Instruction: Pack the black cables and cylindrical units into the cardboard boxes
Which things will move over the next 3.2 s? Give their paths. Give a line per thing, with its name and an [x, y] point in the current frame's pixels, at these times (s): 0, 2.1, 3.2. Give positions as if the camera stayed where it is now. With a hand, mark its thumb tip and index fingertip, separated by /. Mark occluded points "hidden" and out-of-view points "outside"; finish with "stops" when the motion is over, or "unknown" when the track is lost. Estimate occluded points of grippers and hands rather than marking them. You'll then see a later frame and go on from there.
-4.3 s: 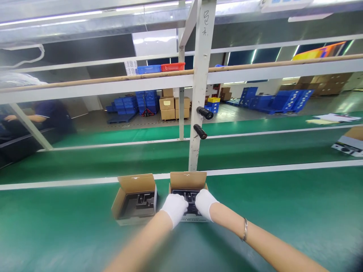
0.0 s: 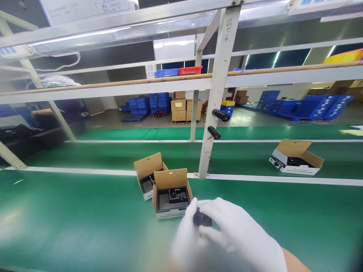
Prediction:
open cardboard box: [172, 194] [199, 197] [198, 197]
black cable with cylindrical unit: [201, 219] [191, 206] [205, 201]
right hand: [204, 224]/[201, 219] [202, 205]/[196, 193] [211, 205]/[208, 203]

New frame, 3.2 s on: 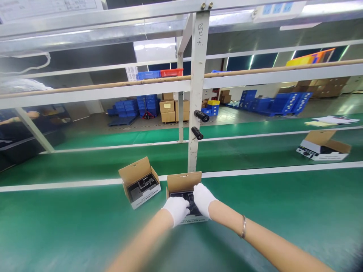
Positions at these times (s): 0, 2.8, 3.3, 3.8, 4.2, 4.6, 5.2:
open cardboard box: [186, 198] [252, 155] stops
black cable with cylindrical unit: [191, 202] [252, 158] stops
black cable with cylindrical unit: hidden hidden [231, 237] [196, 223] [173, 214] [177, 224] [178, 229]

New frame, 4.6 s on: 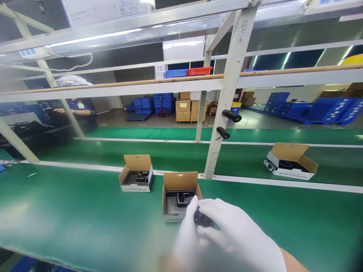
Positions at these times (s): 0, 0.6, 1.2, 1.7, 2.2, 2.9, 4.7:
black cable with cylindrical unit: [202, 218] [206, 222] [199, 207] [187, 200] [168, 216] [182, 196] [192, 161]
left hand: [196, 197]/[210, 208] [199, 210]/[208, 206] [182, 210]/[204, 232] unknown
right hand: [202, 226]/[197, 221] [210, 231]/[194, 212] [208, 207]/[201, 190] [193, 193]/[191, 193] [180, 227]/[170, 200] [191, 188]/[183, 179] [202, 187]/[203, 185]

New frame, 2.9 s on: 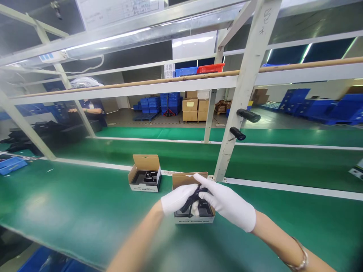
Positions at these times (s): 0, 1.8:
black cable with cylindrical unit: [195, 200] [201, 163]
right hand: [203, 192]/[194, 181] [213, 191]/[213, 188]

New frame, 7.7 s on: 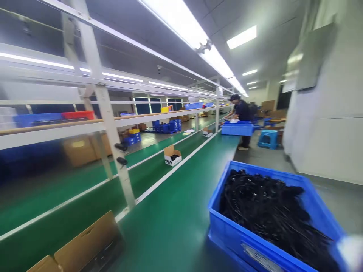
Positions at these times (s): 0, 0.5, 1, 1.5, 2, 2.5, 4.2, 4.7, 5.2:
black cable with cylindrical unit: hidden hidden [234, 154] [121, 237] [112, 239] [138, 228] [135, 201] [132, 232] [121, 245]

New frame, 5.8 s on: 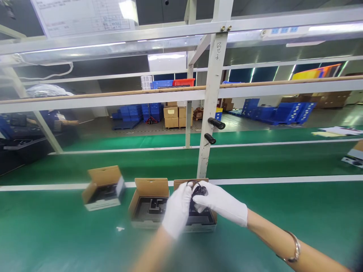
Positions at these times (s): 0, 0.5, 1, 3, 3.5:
open cardboard box: [195, 207] [195, 207] [197, 204] [262, 164] [262, 164]
open cardboard box: [149, 203] [149, 203] [149, 203] hidden [193, 198]
black cable with cylindrical unit: [197, 198] [200, 212] [195, 206] [263, 168] [263, 168]
left hand: [186, 187]/[194, 187] [199, 220]/[197, 214] [192, 228]/[191, 224] unknown
right hand: [195, 199]/[195, 198] [205, 214]/[205, 213] [200, 225]/[200, 221] unknown

